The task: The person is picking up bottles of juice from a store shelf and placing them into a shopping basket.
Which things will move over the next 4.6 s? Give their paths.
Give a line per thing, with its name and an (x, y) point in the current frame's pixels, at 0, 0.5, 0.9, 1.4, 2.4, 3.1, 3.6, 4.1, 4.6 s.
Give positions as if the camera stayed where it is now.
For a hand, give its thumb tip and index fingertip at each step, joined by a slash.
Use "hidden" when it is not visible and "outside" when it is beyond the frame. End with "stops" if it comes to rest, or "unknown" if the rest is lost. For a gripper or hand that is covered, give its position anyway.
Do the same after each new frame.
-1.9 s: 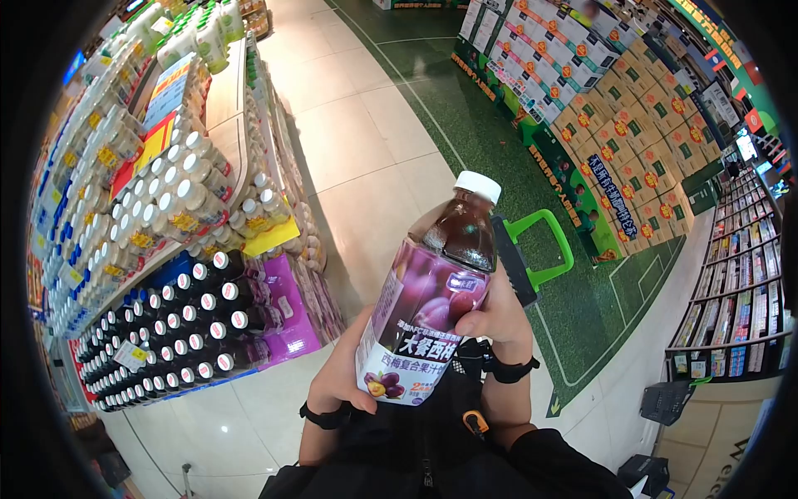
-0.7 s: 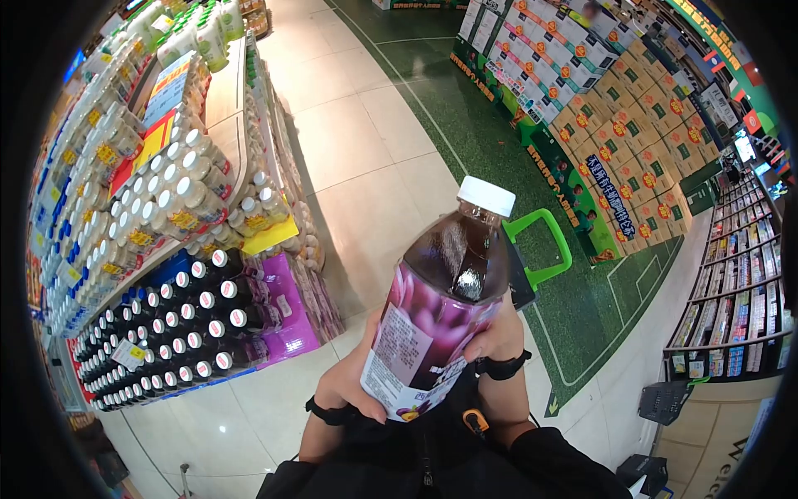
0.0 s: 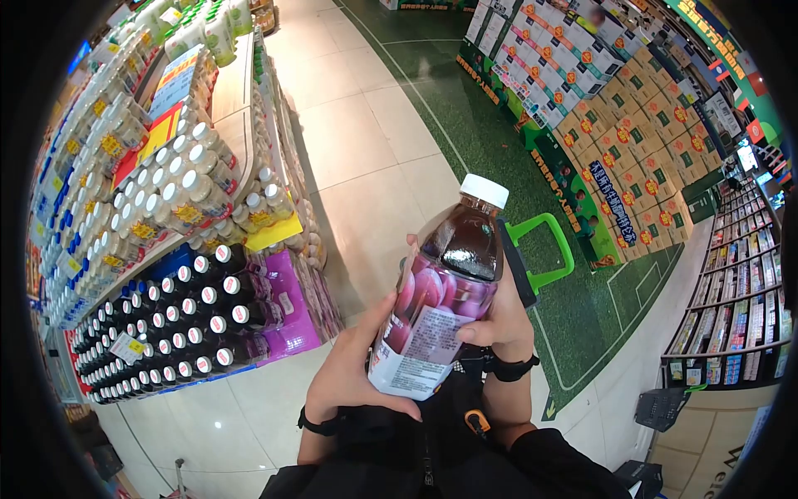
purple-label plum juice bottle: (439, 299) (445, 304) (444, 305) (437, 318) (515, 309) (472, 274) (452, 265) stops
left hand: (418, 411)/(393, 287) (413, 386)/(400, 301) (410, 375)/(400, 302) (410, 389)/(391, 293) (421, 336)/(412, 322) (416, 389)/(404, 392) (419, 381)/(412, 385) (415, 395)/(411, 397) (419, 379)/(416, 381)
right hand: (452, 330)/(457, 217) (469, 333)/(461, 223) (462, 334)/(462, 227) (462, 340)/(450, 234) (513, 320)/(532, 282) (474, 277)/(479, 254) (450, 271)/(460, 253) (441, 275)/(453, 255) (442, 274)/(455, 256)

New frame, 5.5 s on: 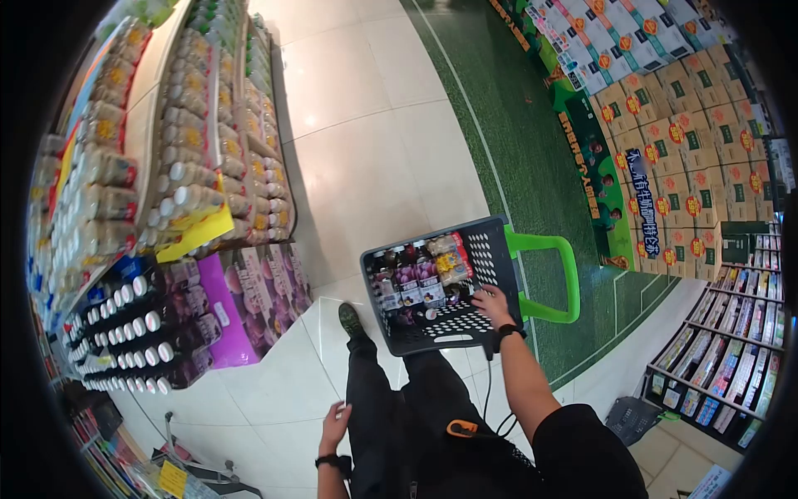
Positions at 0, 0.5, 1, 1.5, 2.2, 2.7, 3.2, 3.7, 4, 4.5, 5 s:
dark mulberry juice bottle: (188, 371) (188, 371) (188, 371) (188, 371) (196, 332) (197, 330) (223, 369) (296, 368) (287, 399) (277, 416) (299, 429)
left hand: (349, 404)/(343, 400) (282, 387)/(284, 384) (208, 413)/(209, 408) (160, 395)/(148, 395) (162, 341)/(156, 344) (169, 342)/(163, 345) (150, 427)/(146, 430) outside/(195, 444) outside/(197, 470) outside outside/(254, 498)
right hand: (476, 290)/(481, 283) (465, 307)/(465, 303) (471, 322)/(473, 310) (406, 377)/(407, 369) (403, 373)/(407, 364) (383, 334)/(393, 300) (211, 450)/(173, 392) outside/(198, 446) outside/(191, 488) outside/(196, 486) outside/(206, 496)

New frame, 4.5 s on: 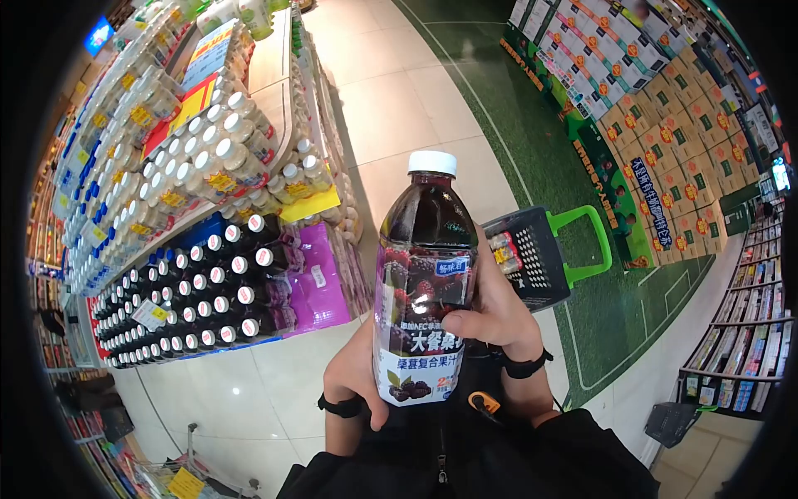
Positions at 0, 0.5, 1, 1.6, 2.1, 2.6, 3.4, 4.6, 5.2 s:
dark mulberry juice bottle: (425, 287) (446, 302) (457, 301) (541, 311) (584, 318) (613, 315) (601, 309) (619, 292) (619, 292)
left hand: (371, 427)/(425, 293) (423, 414)/(443, 298) (436, 396)/(449, 291) (544, 409)/(548, 311) (587, 405)/(588, 328) (599, 402)/(600, 330) (595, 384)/(586, 316) (603, 365)/(591, 305) (594, 368)/(583, 311)
right hand: (437, 319)/(449, 207) (481, 304)/(459, 211) (487, 298)/(470, 226) (634, 297)/(581, 217) (656, 299)/(627, 232) (684, 299)/(653, 243) (676, 288)/(636, 235) (689, 265)/(656, 223) (691, 292)/(651, 221)

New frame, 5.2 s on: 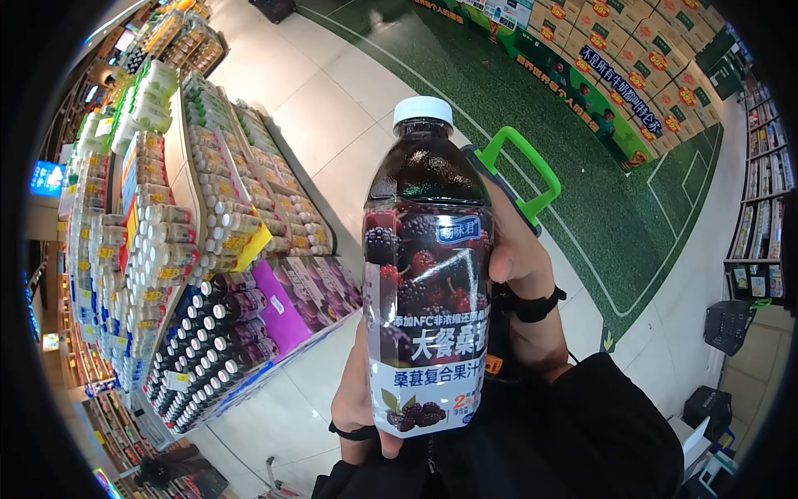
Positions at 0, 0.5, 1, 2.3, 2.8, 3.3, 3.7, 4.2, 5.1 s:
dark mulberry juice bottle: (428, 277) (428, 294) (431, 304) (403, 273) (391, 273) (402, 272) (411, 278) (409, 284) (411, 276)
left hand: (400, 392)/(388, 312) (398, 386)/(386, 310) (380, 372)/(370, 297) (368, 352)/(368, 289) (382, 335)/(376, 292) (426, 398)/(382, 297) (431, 413)/(385, 301) (409, 435)/(382, 310) (400, 426)/(375, 307)
right hand: (505, 279)/(417, 149) (508, 299)/(418, 161) (512, 360)/(425, 175) (412, 313)/(408, 178) (386, 256)/(391, 179) (410, 248)/(407, 166) (428, 274)/(418, 164) (434, 275)/(421, 166) (447, 270)/(424, 157)

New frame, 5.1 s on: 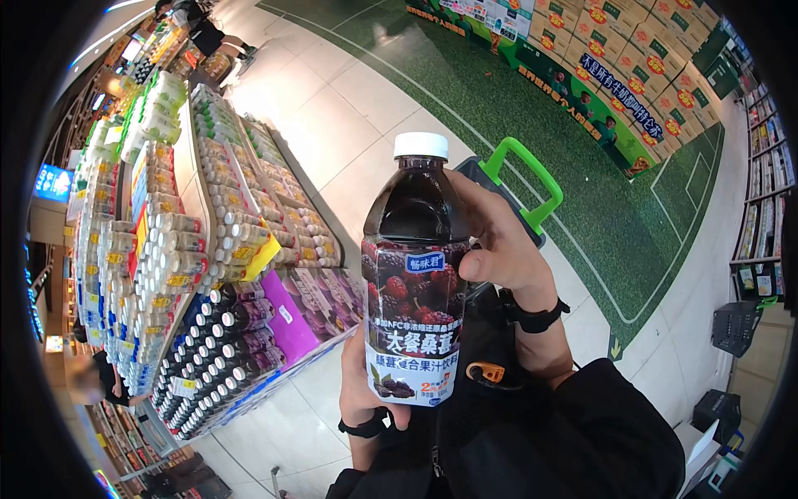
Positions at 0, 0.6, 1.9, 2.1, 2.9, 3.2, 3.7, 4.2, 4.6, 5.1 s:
dark mulberry juice bottle: (415, 277) (417, 275) (399, 277) (396, 259) (395, 246) (394, 254) (423, 276) (405, 340) (403, 331) (399, 350)
left hand: (405, 422)/(382, 310) (396, 407)/(385, 309) (340, 381)/(359, 317) (331, 360)/(356, 302) (398, 360)/(354, 284) (385, 374)/(349, 294) (426, 344)/(325, 302) (377, 378)/(345, 285) (377, 351)/(308, 305) (321, 376)/(267, 321)
right hand: (447, 267)/(426, 167) (459, 288)/(429, 162) (440, 307)/(417, 168) (425, 276)/(426, 154) (420, 250)/(431, 145) (434, 259)/(428, 152) (460, 327)/(425, 172) (453, 384)/(389, 332) (453, 402)/(369, 250) (464, 386)/(398, 313)

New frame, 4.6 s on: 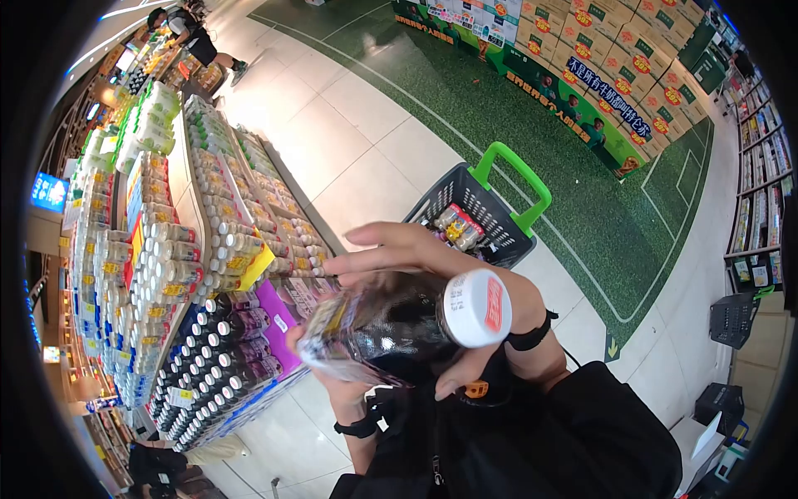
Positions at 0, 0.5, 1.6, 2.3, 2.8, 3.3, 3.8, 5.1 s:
dark mulberry juice bottle: (393, 327) (389, 344) (402, 307) (408, 311) (400, 314) (401, 312) (403, 307) (411, 285)
left hand: (369, 349)/(302, 308) (314, 373)/(262, 322) (398, 420)/(330, 349) (402, 420)/(335, 341) (395, 427)/(327, 336) (397, 427)/(329, 335) (394, 425)/(329, 331) (398, 412)/(339, 317)
right hand: (442, 391)/(356, 244) (453, 377)/(384, 302) (465, 274)/(399, 164) (465, 269)/(408, 182) (459, 265)/(394, 183) (485, 253)/(394, 180) (478, 246)/(396, 177) (483, 213)/(415, 152)

